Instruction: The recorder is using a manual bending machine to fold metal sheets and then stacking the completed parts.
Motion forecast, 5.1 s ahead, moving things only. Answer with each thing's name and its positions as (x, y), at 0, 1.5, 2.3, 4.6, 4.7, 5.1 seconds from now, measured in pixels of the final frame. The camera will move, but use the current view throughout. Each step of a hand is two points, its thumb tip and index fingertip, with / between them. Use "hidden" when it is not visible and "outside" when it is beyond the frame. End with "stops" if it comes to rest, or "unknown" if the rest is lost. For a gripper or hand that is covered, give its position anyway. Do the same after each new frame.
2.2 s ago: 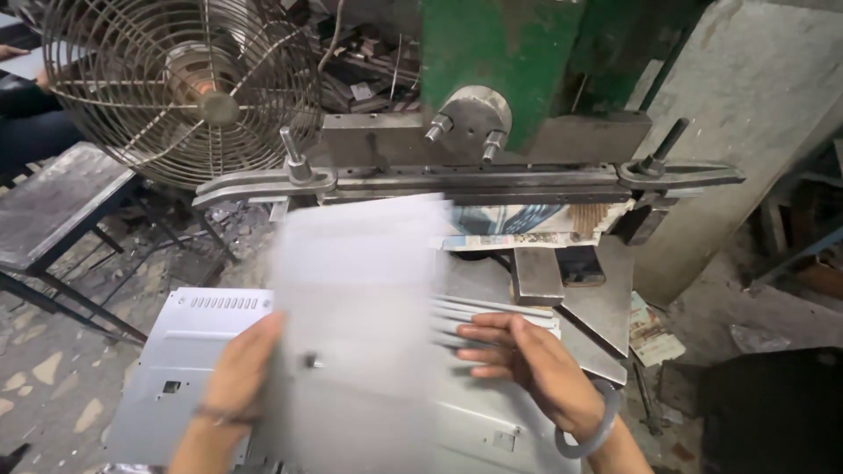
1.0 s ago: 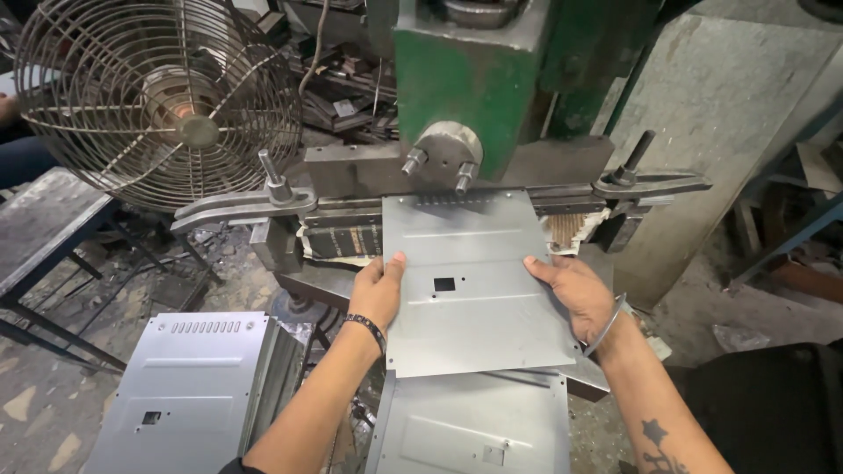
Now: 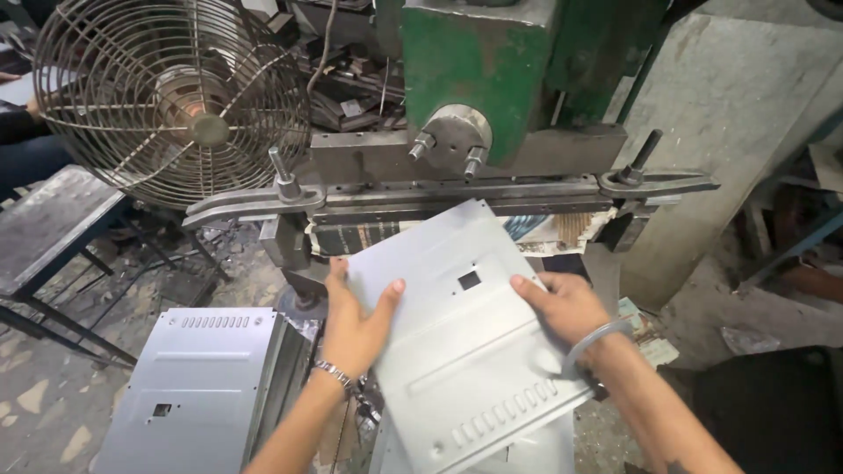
grey vented metal sheet: (461, 332) (490, 277) (470, 400) (446, 413) stops
grey vented metal sheet: (190, 395) (190, 395) (190, 395) hidden (165, 421) (436, 296)
left hand: (396, 285)/(328, 258) (415, 285)/(418, 283) (419, 355)/(391, 345) unknown
right hand: (511, 284)/(510, 297) (556, 278)/(545, 285) (545, 376)/(542, 385) (566, 384)/(579, 402) (556, 381)/(554, 393) (526, 306)/(512, 314)

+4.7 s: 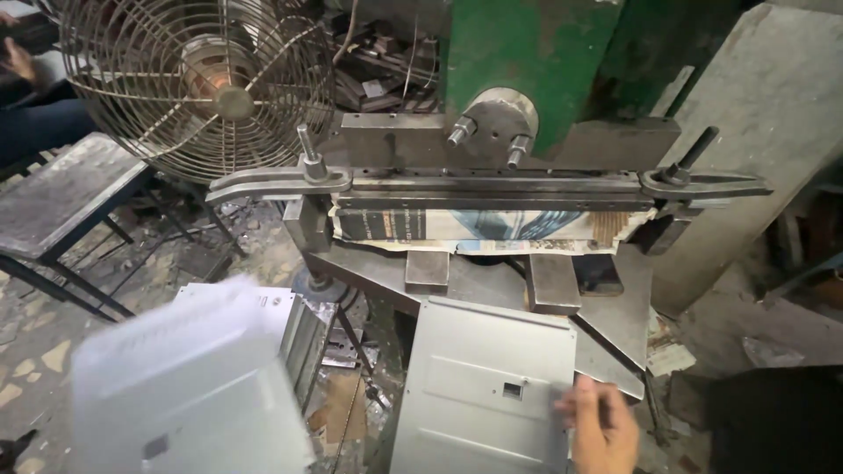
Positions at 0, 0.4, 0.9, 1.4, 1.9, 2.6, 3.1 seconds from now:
grey vented metal sheet: (184, 395) (493, 292) (521, 277) (528, 278) (481, 419) (520, 286) (519, 273)
left hand: (186, 445)/(189, 445) (418, 304)/(431, 306) (447, 286)/(460, 299) (449, 300)/(457, 306) (375, 354)/(385, 327) (436, 269)/(447, 272) (432, 253)/(442, 265)
right hand: (585, 382)/(581, 393) (561, 303)/(543, 310) (583, 278)/(567, 283) (587, 279)/(569, 280) (494, 378)/(499, 316) (597, 277)/(571, 283) (590, 264)/(570, 276)

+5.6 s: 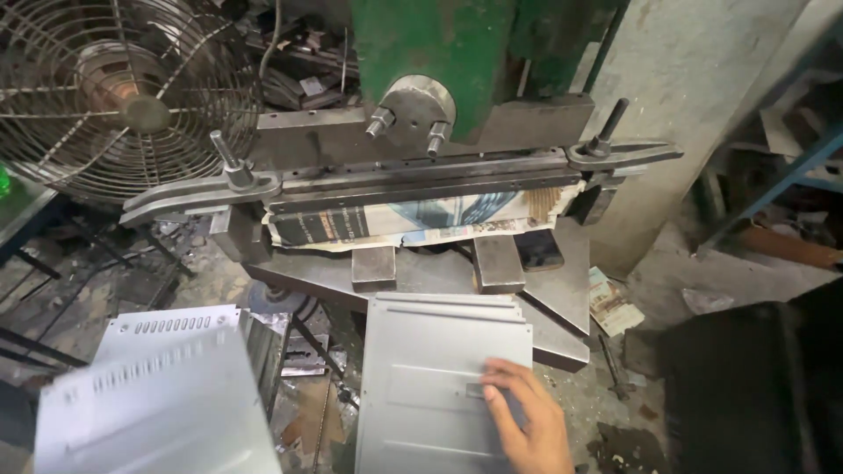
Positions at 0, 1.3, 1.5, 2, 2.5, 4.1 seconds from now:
grey vented metal sheet: (155, 421) (475, 268) (471, 276) (452, 369) (438, 308) (451, 310)
left hand: (122, 465)/(130, 444) (393, 263)/(405, 268) (394, 266)/(404, 271) (397, 357)/(397, 324) (384, 276)/(357, 265) (381, 326)/(378, 315)
right hand: (489, 393)/(488, 376) (524, 254)/(518, 264) (523, 255)/(517, 262) (476, 326)/(462, 238) (502, 272)/(500, 277) (529, 310)/(529, 307)

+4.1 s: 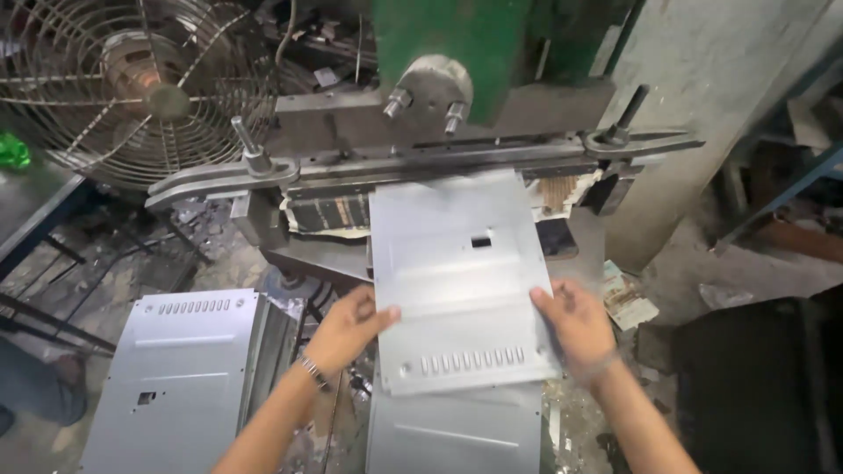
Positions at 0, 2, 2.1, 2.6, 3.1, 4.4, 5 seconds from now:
grey vented metal sheet: (461, 280) (432, 388) stops
grey vented metal sheet: (175, 382) (315, 326) (370, 297) (451, 237) stops
left hand: (390, 305)/(387, 295) (258, 439)/(270, 423) (306, 356)/(320, 339) (398, 264)/(409, 266) (396, 266)/(412, 267) (380, 235)/(392, 242) (382, 234)/(393, 240)
right hand: (536, 294)/(536, 291) (494, 349)/(457, 353) (501, 311)/(462, 317) (527, 243)/(513, 254) (525, 244)/(511, 253) (513, 223)/(504, 232) (515, 225)/(504, 231)

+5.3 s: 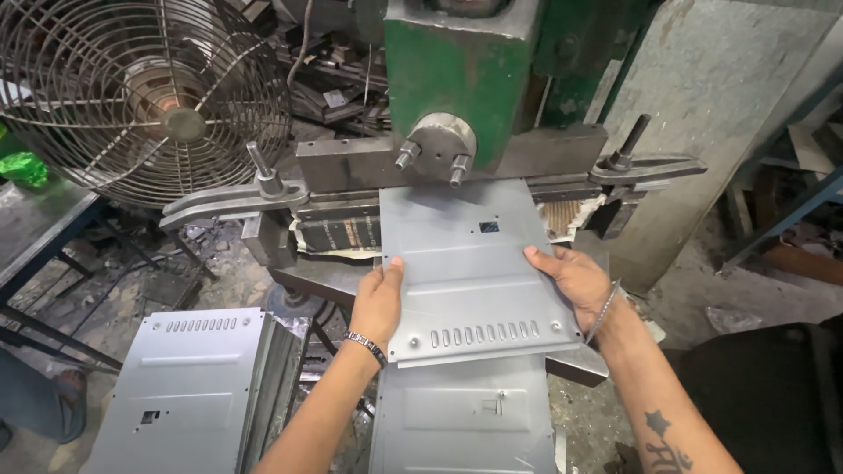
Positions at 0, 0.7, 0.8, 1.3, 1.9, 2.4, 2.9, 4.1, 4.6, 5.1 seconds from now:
grey vented metal sheet: (473, 270) (463, 393) (461, 410) (458, 394) (453, 391) (458, 395) hidden hidden hidden hidden
stack of folded metal sheets: hidden hidden hidden (459, 397) (453, 395) (457, 398) (455, 450) outside outside outside
left hand: (398, 259)/(412, 267) (390, 377)/(362, 349) (411, 394)/(383, 371) (406, 350)/(397, 338) (413, 319)/(380, 302) (412, 345)/(375, 311) (384, 420)/(349, 382) (589, 467)/(562, 408) outside (406, 386)/(415, 396)
right hand: (526, 255)/(517, 258) (533, 410)/(582, 390) (515, 425)/(544, 412) (508, 380)/(516, 373) (504, 329)/(536, 310) (521, 346)/(550, 325) (610, 446)/(607, 432) unknown

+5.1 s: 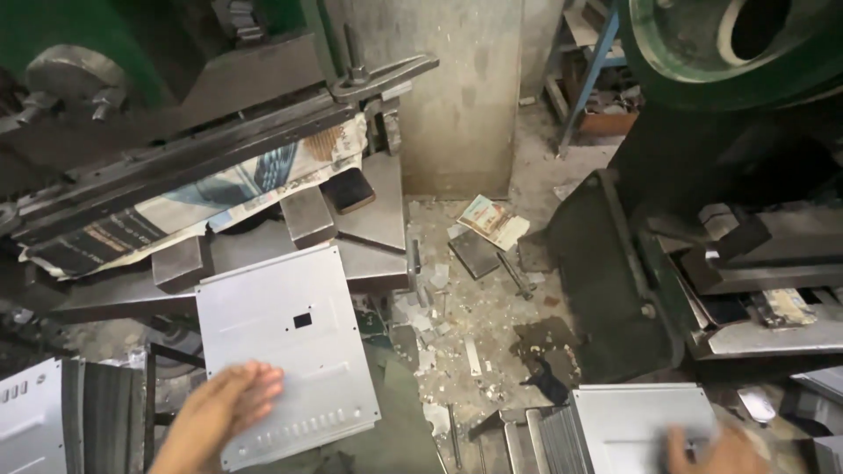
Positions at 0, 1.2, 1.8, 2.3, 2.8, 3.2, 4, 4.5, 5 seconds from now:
grey vented metal sheet: (29, 421) (29, 421) outside outside outside (190, 262) (219, 224) (222, 221) (169, 339)
grey vented metal sheet: (286, 353) (286, 353) (280, 380) (301, 351) (195, 375) stops
left hand: (251, 363)/(273, 368) (106, 428)/(125, 422) outside unknown
right hand: (653, 413)/(687, 405) (696, 413)/(710, 406) (411, 344)/(401, 358) (410, 344)/(412, 343) (345, 308)/(325, 322) (351, 241)/(353, 255) (353, 205)/(349, 218) (353, 202)/(349, 210) (317, 317)/(316, 288)

